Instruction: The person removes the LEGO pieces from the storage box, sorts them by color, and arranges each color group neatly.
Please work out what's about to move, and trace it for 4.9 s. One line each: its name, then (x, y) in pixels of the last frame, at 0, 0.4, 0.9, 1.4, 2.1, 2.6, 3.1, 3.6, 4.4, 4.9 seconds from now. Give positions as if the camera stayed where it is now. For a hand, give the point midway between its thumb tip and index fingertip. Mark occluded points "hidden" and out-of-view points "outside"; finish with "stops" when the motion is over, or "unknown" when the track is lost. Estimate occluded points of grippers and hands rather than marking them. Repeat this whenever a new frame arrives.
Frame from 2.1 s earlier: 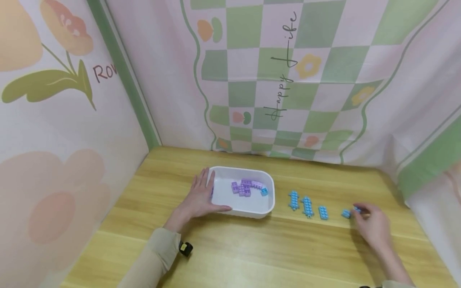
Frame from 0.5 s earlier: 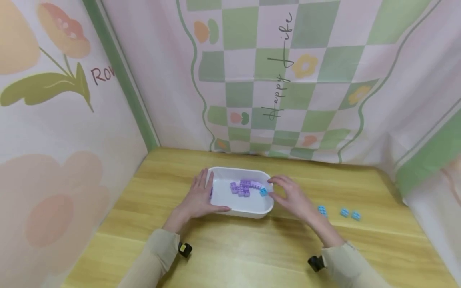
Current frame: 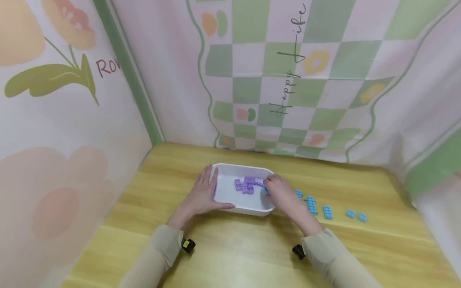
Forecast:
small blue square brick: (267, 190) (265, 188) (263, 186) (260, 185) (298, 196) (364, 211) (375, 215) (371, 219) stops
right hand: (276, 190) (275, 189) (273, 189) (269, 185) (308, 196) (376, 210) (391, 215) (386, 217) (285, 177) (253, 183)

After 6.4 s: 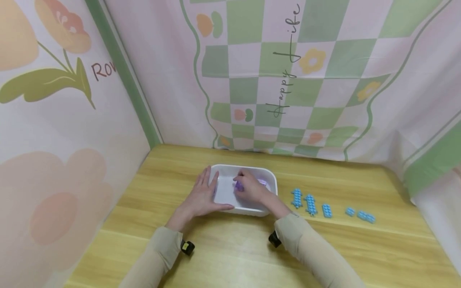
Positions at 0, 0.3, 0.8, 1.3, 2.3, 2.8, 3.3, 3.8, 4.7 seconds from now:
purple rectangular brick: (238, 186) (241, 185) (241, 183) (244, 181) (277, 195) (295, 219) (299, 222) stops
right hand: (244, 186) (246, 184) (247, 183) (251, 182) (285, 196) (304, 219) (306, 224) (308, 217) (236, 190)

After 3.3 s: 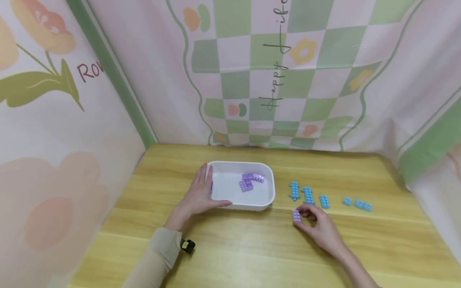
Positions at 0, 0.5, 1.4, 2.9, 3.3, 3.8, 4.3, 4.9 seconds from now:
purple rectangular brick: (212, 186) (212, 186) (212, 186) (244, 176) (255, 183) (282, 203) (309, 213) (310, 217)
right hand: (304, 216) (305, 209) (233, 186) (249, 176) (264, 183) (290, 203) (316, 214) (318, 217)

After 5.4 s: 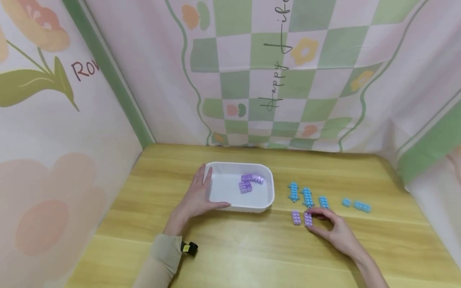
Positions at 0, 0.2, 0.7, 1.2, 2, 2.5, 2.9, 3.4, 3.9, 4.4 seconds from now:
purple rectangular brick: (242, 188) (242, 188) (242, 188) (243, 187) (245, 189) (259, 187) (297, 197) (324, 223) stops
right hand: (317, 219) (318, 217) (307, 185) (253, 188) (252, 190) (269, 187) (305, 199) (330, 224) (329, 223) (299, 185)

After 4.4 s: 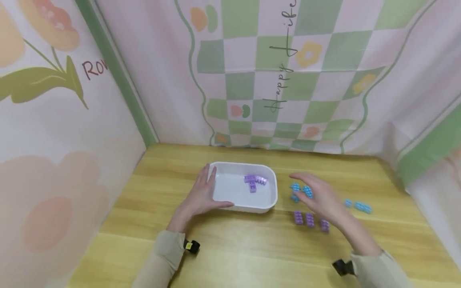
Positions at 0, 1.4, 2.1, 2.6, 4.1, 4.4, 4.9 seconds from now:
purple rectangular brick: (260, 179) (255, 185) (283, 195) (331, 220) (337, 226) stops
right hand: (301, 185) (264, 187) (290, 196) (339, 221) (270, 185) (258, 190) (263, 191)

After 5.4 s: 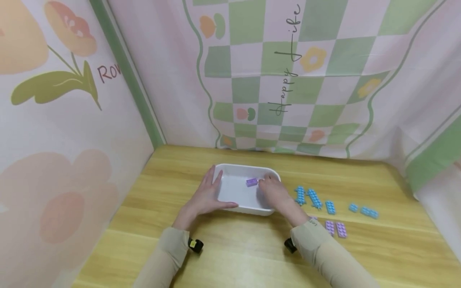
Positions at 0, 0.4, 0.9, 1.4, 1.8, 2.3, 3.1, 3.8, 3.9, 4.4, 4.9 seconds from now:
purple rectangular brick: (259, 190) (260, 188) (262, 182) (280, 184) (318, 197) (361, 221) (365, 235) (361, 233) stops
right hand: (274, 188) (266, 190) (267, 180) (285, 177) (323, 191) (364, 215) (363, 213) (261, 184) (258, 184) (259, 188) (257, 190)

